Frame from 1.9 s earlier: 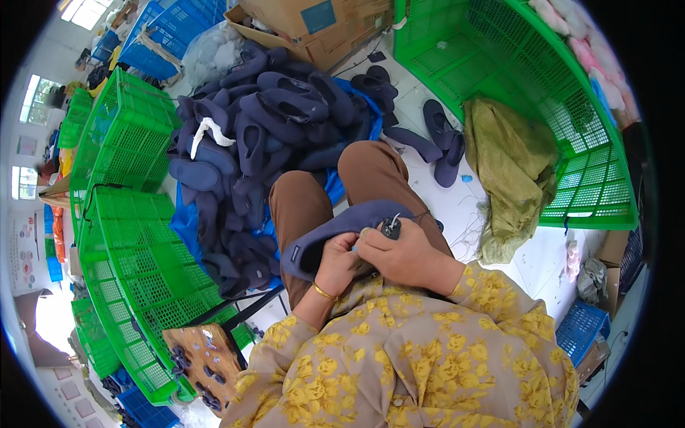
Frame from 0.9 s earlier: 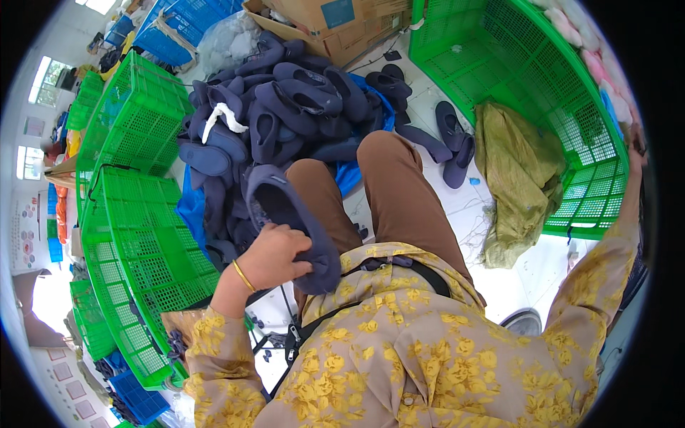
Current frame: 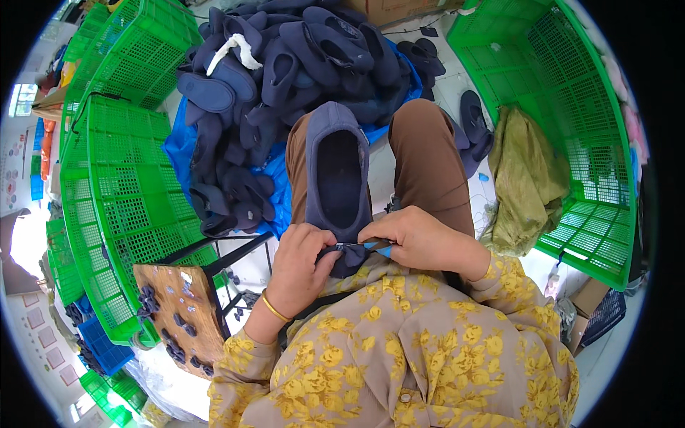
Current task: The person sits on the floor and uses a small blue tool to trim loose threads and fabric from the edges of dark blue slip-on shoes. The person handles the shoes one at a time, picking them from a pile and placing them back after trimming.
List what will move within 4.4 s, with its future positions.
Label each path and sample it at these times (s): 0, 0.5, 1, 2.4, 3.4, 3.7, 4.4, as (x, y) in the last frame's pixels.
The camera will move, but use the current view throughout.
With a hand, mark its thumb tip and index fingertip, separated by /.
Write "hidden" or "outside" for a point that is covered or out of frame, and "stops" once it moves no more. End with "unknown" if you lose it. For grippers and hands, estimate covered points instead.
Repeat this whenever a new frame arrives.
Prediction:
dark blue slip-on shoe with bow: (337, 187) (344, 186) (345, 185) (351, 182) (347, 183) stops
small black thread snips: (378, 243) (375, 239) (372, 239) (394, 206) (395, 211) (394, 214) (597, 167)
right hand: (389, 247)/(363, 239) (385, 243)/(356, 238) (380, 243)/(351, 238) (371, 247)/(352, 234) (353, 248)/(351, 247) (374, 227)/(368, 213) (585, 159)/(576, 152)

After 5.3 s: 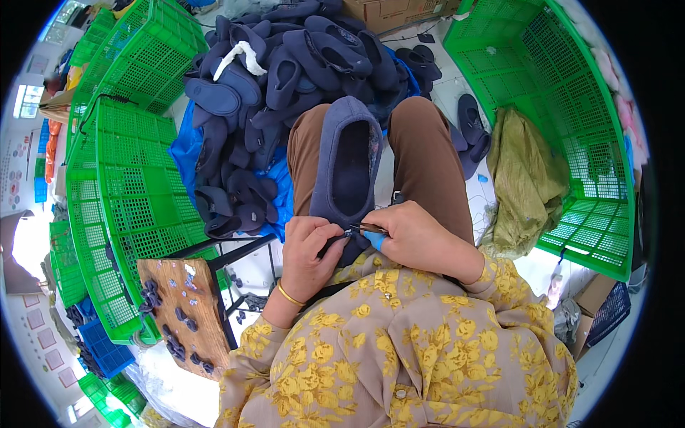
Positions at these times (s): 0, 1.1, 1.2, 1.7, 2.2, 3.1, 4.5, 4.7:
small black thread snips: (374, 228) (362, 227) (358, 230) (339, 234) (381, 168) (364, 244) (355, 241) (354, 241)
right hand: (379, 237)/(369, 233) (367, 232)/(351, 224) (367, 233)/(352, 220) (352, 236)/(331, 222) (356, 168)/(353, 172) (378, 249)/(362, 236) (365, 247)/(355, 232) (366, 246)/(355, 232)

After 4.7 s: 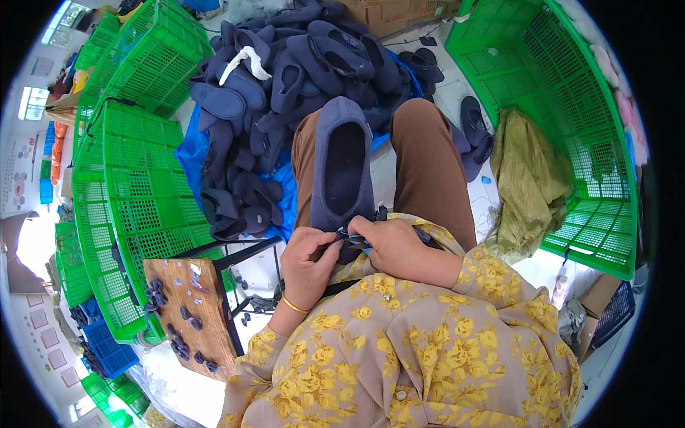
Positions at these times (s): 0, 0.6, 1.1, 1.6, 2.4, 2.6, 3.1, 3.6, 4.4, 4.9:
small black thread snips: (356, 241) (357, 233) (355, 237) (371, 206) (368, 213) (367, 204) (379, 182) (375, 190) (362, 205) (365, 210)
left hand: (337, 245)/(333, 238) (343, 247)/(339, 237) (344, 247)/(342, 238) (342, 246)/(332, 237) (349, 242)/(340, 237) (345, 241)/(340, 234) (347, 237)/(337, 222) (334, 232)/(329, 226) (341, 236)/(345, 225) (325, 222)/(331, 225)
right hand: (368, 246)/(357, 232) (366, 241)/(355, 219) (360, 242)/(341, 225) (359, 241)/(349, 232) (346, 239)/(328, 232) (344, 208)/(343, 210) (354, 190)/(353, 192) (354, 195)/(351, 197) (340, 209)/(341, 207) (345, 215)/(344, 210)

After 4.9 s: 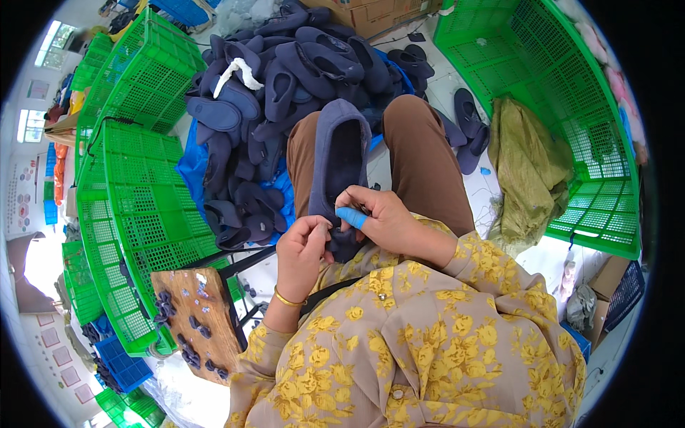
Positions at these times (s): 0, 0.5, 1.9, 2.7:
dark blue slip-on shoe with bow: (338, 178) (341, 178) (351, 201) (346, 201)
small black thread snips: (360, 210) (381, 199) (420, 186) (403, 163)
left hand: (322, 224)/(329, 227) (316, 220)/(330, 203) (335, 169)/(338, 157) (322, 156)/(326, 162)
right hand: (341, 216)/(340, 211) (354, 210)/(349, 207) (404, 190)/(406, 186) (388, 169)/(390, 152)

